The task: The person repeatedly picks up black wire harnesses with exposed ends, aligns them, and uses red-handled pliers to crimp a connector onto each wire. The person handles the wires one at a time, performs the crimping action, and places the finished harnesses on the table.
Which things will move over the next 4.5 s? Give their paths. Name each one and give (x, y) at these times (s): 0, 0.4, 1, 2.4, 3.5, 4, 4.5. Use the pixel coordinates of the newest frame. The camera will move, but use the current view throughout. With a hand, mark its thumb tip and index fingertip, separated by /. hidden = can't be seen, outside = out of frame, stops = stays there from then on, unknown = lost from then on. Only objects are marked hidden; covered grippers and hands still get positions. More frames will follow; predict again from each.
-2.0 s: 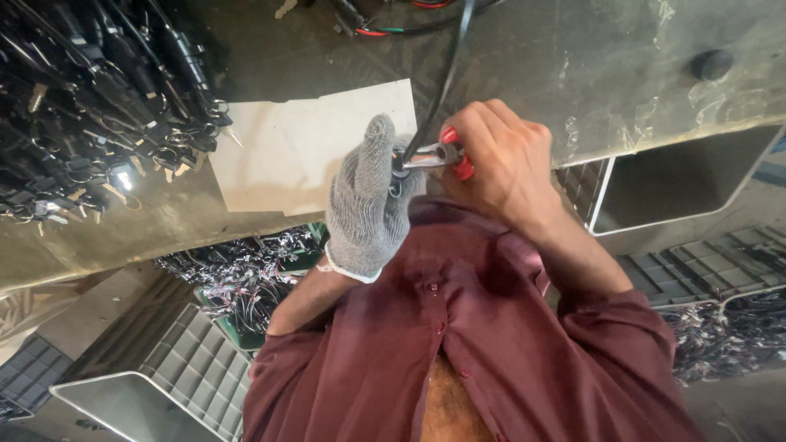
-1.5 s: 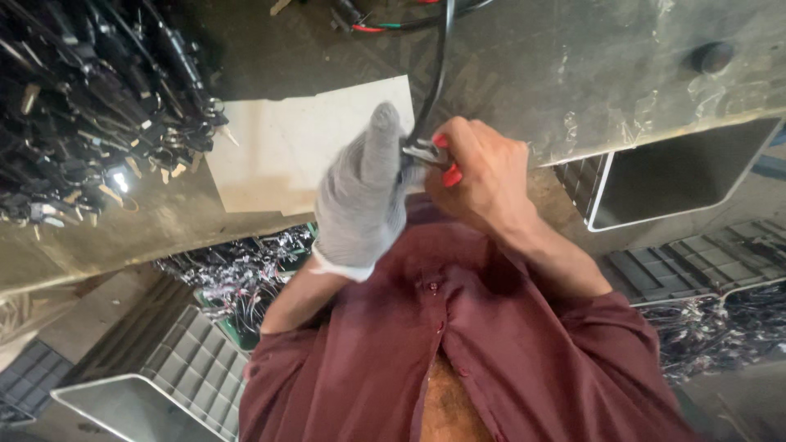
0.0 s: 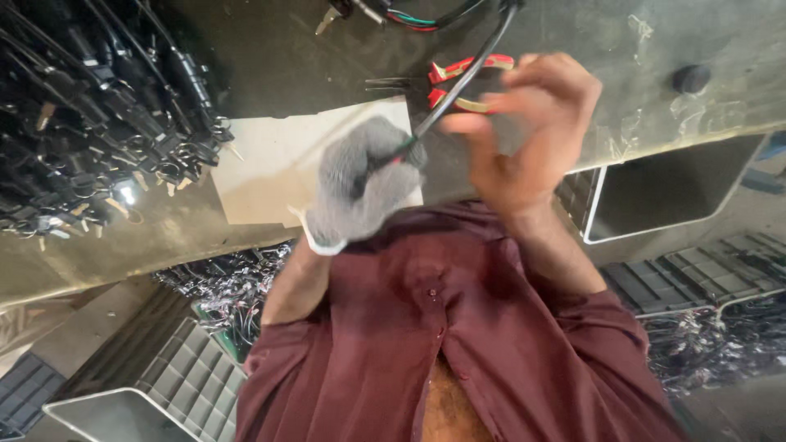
black wire harness: (452, 96) (396, 196) (349, 182) (345, 178) (351, 112) (369, 103) (369, 99)
left hand: (409, 177)/(413, 157) (412, 164)/(429, 151) (220, 140)/(257, 89) (397, 167)/(383, 146) (420, 181)/(427, 133) (403, 154)/(415, 136) (375, 152)/(388, 130)
right hand: (454, 132)/(472, 102) (400, 244)/(374, 233) (383, 191)/(393, 183) (421, 158)/(409, 124) (419, 163)/(392, 144) (415, 155)/(413, 120) (425, 117)/(457, 68)

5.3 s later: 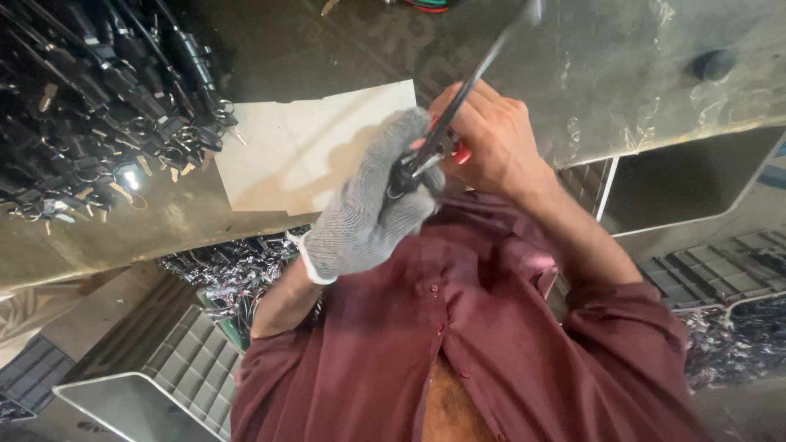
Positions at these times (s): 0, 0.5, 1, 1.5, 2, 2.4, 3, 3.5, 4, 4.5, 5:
red-handled pliers: (452, 150) (449, 155) (440, 147) (430, 139) (458, 97) stops
black wire harness: (445, 120) (444, 112) (469, 165) (443, 102) (343, 53) (256, 11) stops
black wire harness: (432, 5) (432, 5) (432, 5) (422, 0) outside (492, 59) (387, 177) (525, 284) (413, 94) (329, 173) (330, 127)
left hand: (423, 205)/(411, 126) (407, 172)/(385, 126) (437, 236)/(444, 154) (407, 165)/(381, 95) (323, 77)/(248, 14) (403, 166)/(420, 153) (302, 140)/(309, 107) (496, 266)/(505, 250) (384, 143)/(424, 137) (430, 163)/(406, 137) (442, 163)/(414, 119)
right hand: (420, 144)/(440, 122) (446, 158)/(458, 142) (411, 169)/(443, 156) (414, 144)/(432, 114) (433, 18)/outside (494, 97)/(477, 93) (390, 191)/(393, 168) (683, 228)/(621, 243) (536, 53)/(487, 21) (442, 155)/(428, 112) (432, 159)/(431, 115)

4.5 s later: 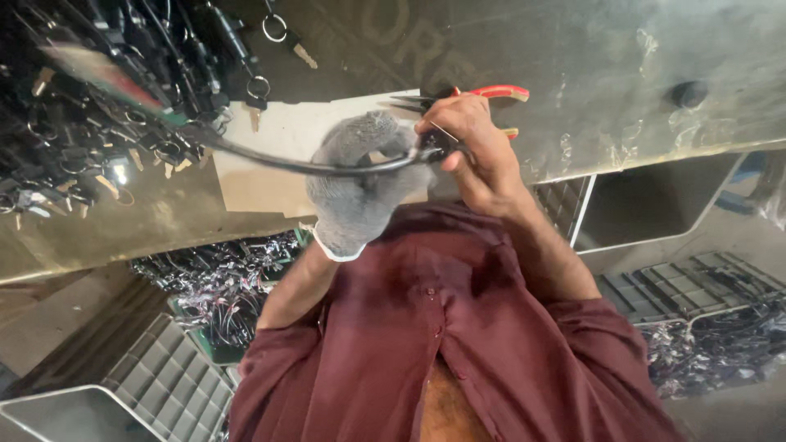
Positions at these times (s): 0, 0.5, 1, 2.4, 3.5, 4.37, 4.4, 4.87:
red-handled pliers: (467, 101) (467, 101) (467, 101) (463, 106) (454, 159) (462, 181) (462, 180) (462, 173)
black wire harness: (350, 169) (347, 129) (393, 103) (395, 84) (452, 122) (470, 135) (472, 134) (478, 126)
left hand: (431, 170)/(409, 144) (443, 170)/(418, 128) (443, 162)/(402, 84) (388, 141)/(400, 125) (433, 191)/(403, 123) (441, 208)/(420, 145) (441, 207)/(420, 143) (424, 182)/(413, 144)
right hand: (444, 162)/(432, 122) (432, 166)/(432, 125) (439, 153)/(427, 154) (447, 130)/(482, 90) (433, 167)/(457, 140) (444, 182)/(447, 158) (444, 181)/(448, 156) (456, 173)/(469, 160)

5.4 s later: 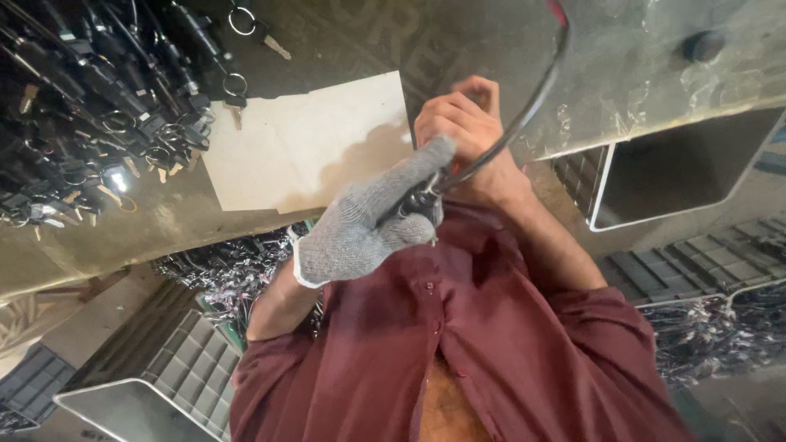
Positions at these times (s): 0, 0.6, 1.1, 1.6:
red-handled pliers: (450, 124) (445, 85) (516, 38) (516, 38)
black wire harness: (494, 150) (204, 118) hidden hidden
black wire harness: hidden hidden (414, 49) (359, 145)
left hand: (433, 233)/(438, 145) (240, 121)/(150, 73) (388, 76)/(362, 16) (390, 107)/(413, 89)
right hand: (414, 158)/(431, 145) (407, 110)/(451, 54) (433, 68)/(425, 46) (413, 149)/(389, 163)

